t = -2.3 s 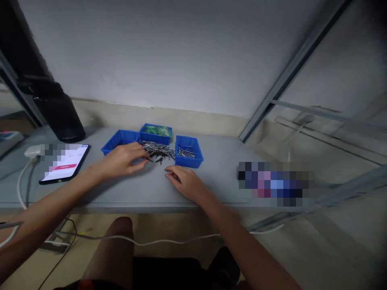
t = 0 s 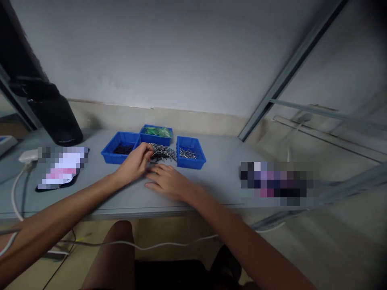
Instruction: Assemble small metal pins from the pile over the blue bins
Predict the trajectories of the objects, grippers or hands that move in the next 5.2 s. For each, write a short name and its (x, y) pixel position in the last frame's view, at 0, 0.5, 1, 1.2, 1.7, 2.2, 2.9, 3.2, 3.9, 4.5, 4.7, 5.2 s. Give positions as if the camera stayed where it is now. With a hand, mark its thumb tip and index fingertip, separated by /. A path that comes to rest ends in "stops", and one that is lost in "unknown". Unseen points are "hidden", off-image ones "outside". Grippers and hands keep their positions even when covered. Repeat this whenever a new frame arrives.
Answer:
left hand: (150, 152)/(151, 155) (153, 155)/(153, 158) (160, 166)/(159, 169) (161, 169)/(161, 171) (161, 170)/(162, 172) (163, 173)/(163, 173) (161, 170)/(163, 170) (165, 174)/(165, 173) (163, 171)/(164, 170) (163, 167)/(165, 166) (162, 166)/(163, 166) (163, 173)/(164, 173)
right hand: (145, 185)/(144, 175) (172, 192)/(168, 186) (169, 174)/(163, 170) (166, 177)/(162, 174) (169, 173)/(165, 172) (171, 171)/(167, 170) (166, 176)/(164, 174) (170, 173)/(164, 170) (172, 170)/(169, 171) (169, 175)/(166, 177) (170, 175)/(165, 174) (169, 177)/(160, 173)

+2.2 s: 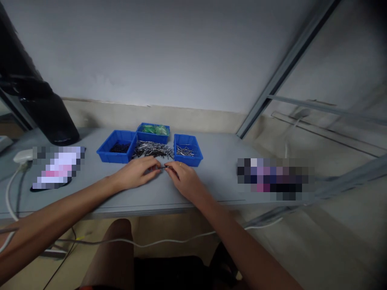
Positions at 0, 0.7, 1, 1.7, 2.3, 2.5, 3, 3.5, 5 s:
right hand: (168, 168)/(164, 168) (163, 174)/(161, 172) (166, 171)/(161, 168) (169, 168)/(166, 169) (165, 173)/(163, 175) (166, 173)/(161, 172) (165, 175)/(156, 171) (167, 174)/(160, 170) (169, 170)/(164, 168)

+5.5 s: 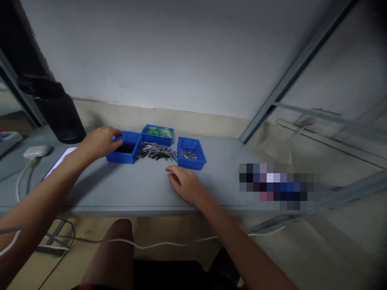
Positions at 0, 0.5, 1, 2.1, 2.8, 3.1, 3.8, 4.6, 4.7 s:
small dark metal pin: hidden hidden hidden (162, 158) (170, 167) (170, 166) (171, 164) (168, 162) (167, 164)
left hand: (122, 140)/(122, 138) (156, 162)/(158, 159) (157, 163)/(157, 163) (161, 161)/(160, 161) (166, 169)/(168, 169) (167, 168)/(168, 167) (166, 166)/(169, 164) stops
right hand: (171, 176)/(165, 171) (171, 176)/(164, 174) (171, 176)/(165, 174) (173, 173)/(167, 169) (173, 170)/(168, 171) (174, 170)/(170, 170) (175, 167)/(171, 168) (174, 172)/(167, 163) (173, 175)/(164, 165)

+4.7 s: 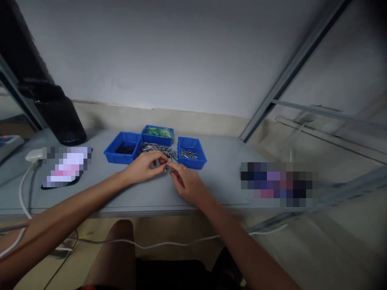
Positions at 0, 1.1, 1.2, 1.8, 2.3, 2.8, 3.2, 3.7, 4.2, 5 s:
left hand: (165, 165)/(167, 163) (168, 170)/(167, 170) (167, 175)/(168, 175) (166, 168)/(170, 165) (164, 174)/(167, 173) (165, 176)/(167, 175) (166, 170)/(168, 170) (165, 168)/(167, 167) (167, 173)/(168, 173) (139, 138)/(138, 137)
right hand: (173, 174)/(164, 165) (177, 171)/(171, 164) (175, 172)/(170, 163) (173, 170)/(170, 171) (173, 170)/(169, 172) (172, 171)/(168, 172) (171, 173)/(168, 174) (173, 171)/(169, 172) (174, 170)/(170, 170) (171, 174)/(167, 172)

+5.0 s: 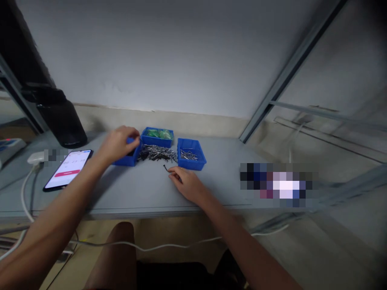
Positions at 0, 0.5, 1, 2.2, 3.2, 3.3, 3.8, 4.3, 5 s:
left hand: (140, 140)/(139, 139) (163, 166)/(170, 163) (161, 169)/(162, 168) (167, 171)/(168, 170) (166, 170)/(168, 168) (165, 170)/(167, 169) (169, 176)/(169, 175) stops

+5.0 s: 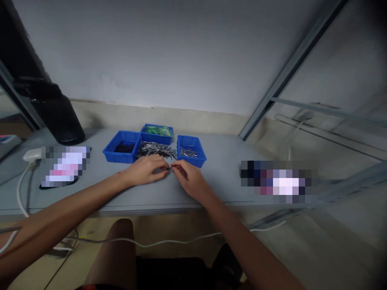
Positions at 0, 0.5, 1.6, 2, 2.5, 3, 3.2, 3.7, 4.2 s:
left hand: (167, 172)/(167, 172) (167, 167)/(169, 166) (167, 169)/(168, 169) (166, 166)/(169, 164) (166, 166)/(168, 165) (163, 176)/(162, 177) (161, 174)/(160, 175) (163, 164)/(165, 162) (164, 166)/(164, 166)

